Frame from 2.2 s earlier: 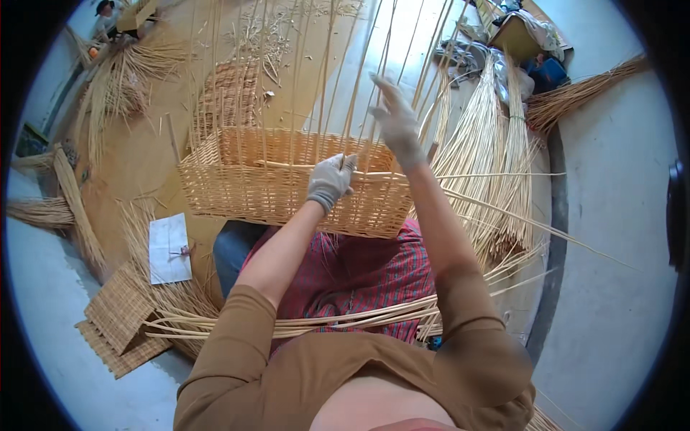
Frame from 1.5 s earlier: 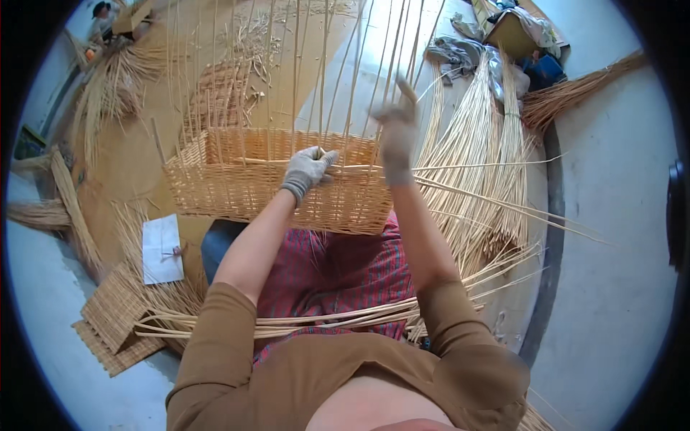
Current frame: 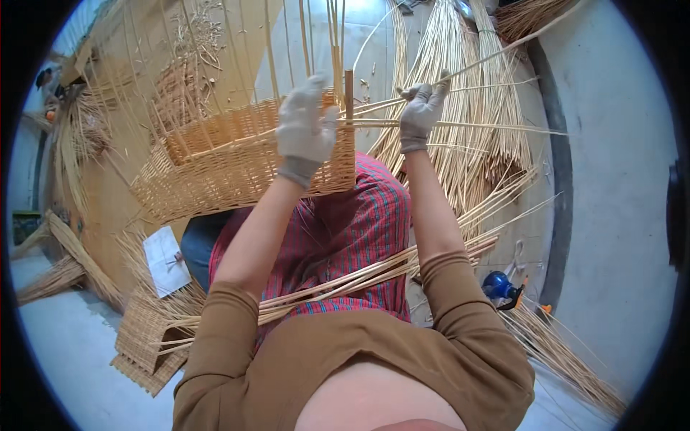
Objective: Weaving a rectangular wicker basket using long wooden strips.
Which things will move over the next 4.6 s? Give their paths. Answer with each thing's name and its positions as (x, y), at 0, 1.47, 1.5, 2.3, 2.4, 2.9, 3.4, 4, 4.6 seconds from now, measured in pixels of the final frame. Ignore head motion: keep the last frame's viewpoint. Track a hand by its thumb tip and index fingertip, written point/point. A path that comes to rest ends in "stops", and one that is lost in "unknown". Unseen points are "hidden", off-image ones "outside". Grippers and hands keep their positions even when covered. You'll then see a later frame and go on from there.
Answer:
rectangular wicker basket with upright stakes: (248, 159) (241, 165) (242, 164) (246, 162) (244, 162) (242, 159) (242, 177) (240, 176) (236, 186)
long thin wicker strip: (464, 71) (228, 142) (216, 142) hidden hidden hidden hidden hidden hidden
left hand: (338, 111)/(329, 81) (272, 110)/(280, 101) (261, 110)/(271, 103) (218, 143)/(202, 122) (209, 168)/(200, 141) (207, 185)/(199, 148) (210, 198)/(208, 163) (202, 198)/(183, 164) (213, 202)/(194, 171)
right hand: (425, 83)/(446, 70) (328, 116)/(344, 108) (327, 119)/(344, 109) (345, 104)/(360, 100) (340, 104)/(357, 99) (348, 107)/(356, 97) (346, 119)/(353, 122) (325, 92)/(340, 92) (302, 248)/(298, 231)

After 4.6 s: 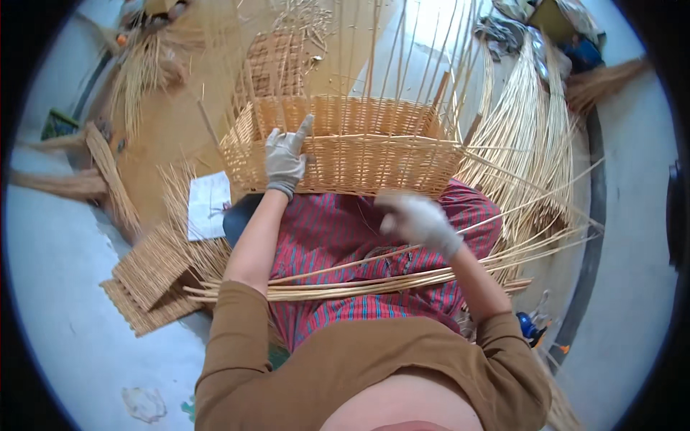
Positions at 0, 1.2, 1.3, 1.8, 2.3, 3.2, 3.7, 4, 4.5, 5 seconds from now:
long thin wicker strip: (410, 248) (442, 147) (436, 145) (403, 98) (378, 76) (448, 125) (461, 150) (489, 159) (448, 59) (454, 94)
left hand: (307, 157)/(308, 117) (288, 152)/(277, 124) (288, 144)/(276, 120) (334, 136)/(325, 139) (333, 128)/(320, 141) (383, 130)/(376, 139) (377, 129)/(368, 136) (380, 121)/(362, 128) (422, 131)/(411, 144) (421, 126)/(420, 139)
right hand: (397, 222)/(396, 206) (437, 142)/(438, 143) (433, 139)/(433, 141) (401, 87)/(403, 85) (376, 61)/(373, 59) (433, 113)/(439, 106) (475, 142)/(459, 138) (469, 146)/(459, 148) (458, 71)/(463, 58) (445, 79)/(459, 68)

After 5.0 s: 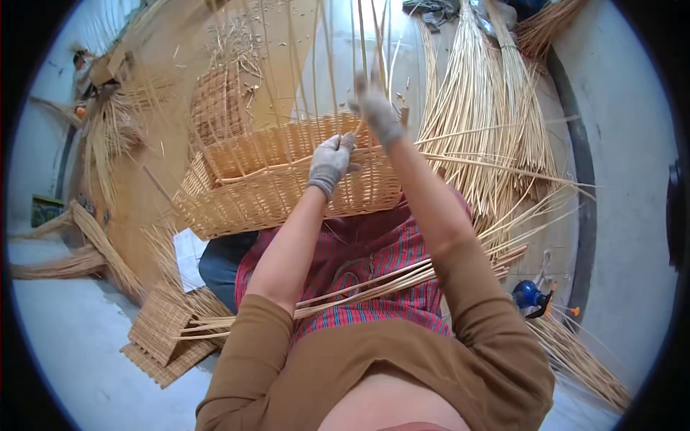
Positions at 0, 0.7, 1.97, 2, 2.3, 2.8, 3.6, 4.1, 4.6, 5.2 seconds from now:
rectangular wicker basket with upright stakes: (289, 178) (286, 179) (265, 182) (265, 183) (268, 182) (263, 184) (270, 181) (273, 181) (274, 176) (277, 181)
long thin wicker strip: hidden (365, 292) (347, 172) (346, 171) (337, 162) (330, 156) (235, 88) (330, 148) (366, 147) (287, 70)
left hand: (351, 133)/(355, 145) (336, 156)/(333, 136) (228, 193)/(208, 173) (227, 193)/(208, 174) (227, 194)/(212, 175) (220, 188)/(206, 172) (249, 164)/(248, 174) (256, 165)/(251, 176) (261, 150)/(256, 154) (287, 148)/(289, 160)
right hand: (357, 78)/(372, 60) (350, 282)/(351, 277) (332, 163)/(336, 175) (333, 162)/(337, 174) (321, 155)/(325, 169) (318, 148)/(321, 158) (227, 105)/(215, 71) (333, 135)/(328, 131) (347, 140)/(348, 137) (276, 79)/(287, 42)

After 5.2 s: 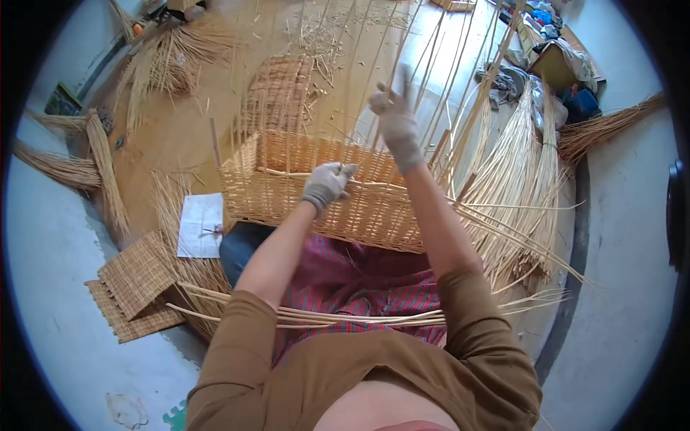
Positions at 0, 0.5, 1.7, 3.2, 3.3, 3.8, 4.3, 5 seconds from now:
rectangular wicker basket with upright stakes: (332, 194) (335, 191) (337, 194) (335, 190) (335, 188) (334, 193) (334, 196) (351, 184)
long thin wicker strip: (394, 102) (418, 209) (489, 227) (381, 204) (368, 236) (357, 145) hidden hidden
left hand: (356, 169)/(350, 179) (363, 170)/(341, 174) (425, 180)/(416, 172) (442, 212)/(453, 184) (448, 209)/(450, 184) (406, 156)/(410, 168) (480, 187)/(493, 157) (286, 193)/(282, 169)
right hand: (390, 109)/(412, 82) (430, 184)/(423, 182) (491, 215)/(492, 215) (431, 230)/(429, 203) (436, 214)/(439, 188) (431, 201)/(444, 191) (448, 192)/(457, 192) (455, 176)/(470, 186)

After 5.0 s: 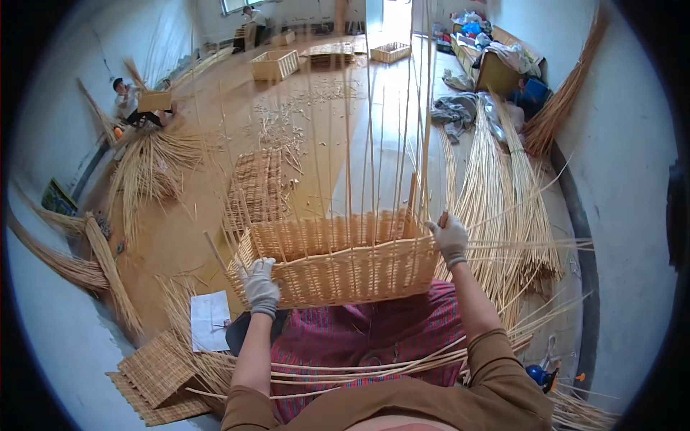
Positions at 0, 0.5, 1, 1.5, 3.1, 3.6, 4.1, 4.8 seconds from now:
long thin wicker strip: hidden hidden (357, 337) (362, 332) (347, 281) (323, 316) (314, 339) (312, 340)
small bunch of wicker strips: (372, 372) (372, 372) (372, 372) (372, 372) (372, 372) (372, 372) (325, 373) (325, 373)
left hand: (279, 281)/(270, 261) (275, 283)/(270, 263) (286, 325)/(283, 315) (326, 331)/(321, 328) (264, 310)/(263, 306) (251, 323)/(250, 319) (240, 357)/(232, 350) (243, 366)/(241, 360)
right hand: (425, 224)/(442, 227) (379, 326)/(371, 314) (367, 340)/(371, 336) (343, 351)/(338, 335) (355, 299)/(351, 287) (334, 359)/(331, 352) (333, 379)/(333, 373) (342, 349)/(330, 336)

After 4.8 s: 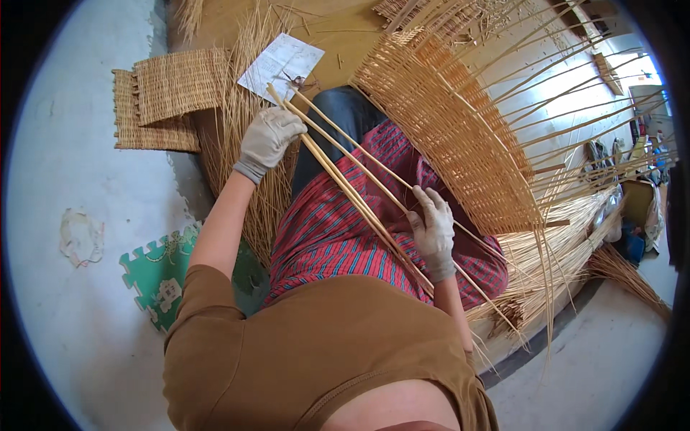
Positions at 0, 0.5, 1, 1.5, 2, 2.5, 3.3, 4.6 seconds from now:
rectangular wicker basket with upright stakes: (453, 131) (453, 131) (453, 131) (453, 131) (459, 129) (449, 128) (449, 127) (437, 127)
long thin wicker strip: (399, 179) (412, 195) stops
long thin wicker strip: hidden (375, 192) (427, 176) (519, 166) (503, 168) (519, 57) (541, 189) (550, 162)
small bunch of wicker strips: (367, 213) (363, 218) (381, 215) (394, 231) stops
left hand: (296, 137)/(302, 130) (291, 147)/(300, 135) (327, 101)/(331, 95) (400, 60)/(408, 33) (430, 61)/(428, 45) (442, 84)/(429, 85) (462, 76)/(451, 72) (502, 149)/(485, 145)
right hand: (412, 213)/(417, 192) (373, 233)/(378, 224) (400, 235)/(403, 225) (529, 181)/(526, 180) (489, 146)/(486, 151) (508, 64)/(533, 49) (524, 165)/(525, 165) (553, 155)/(567, 154)

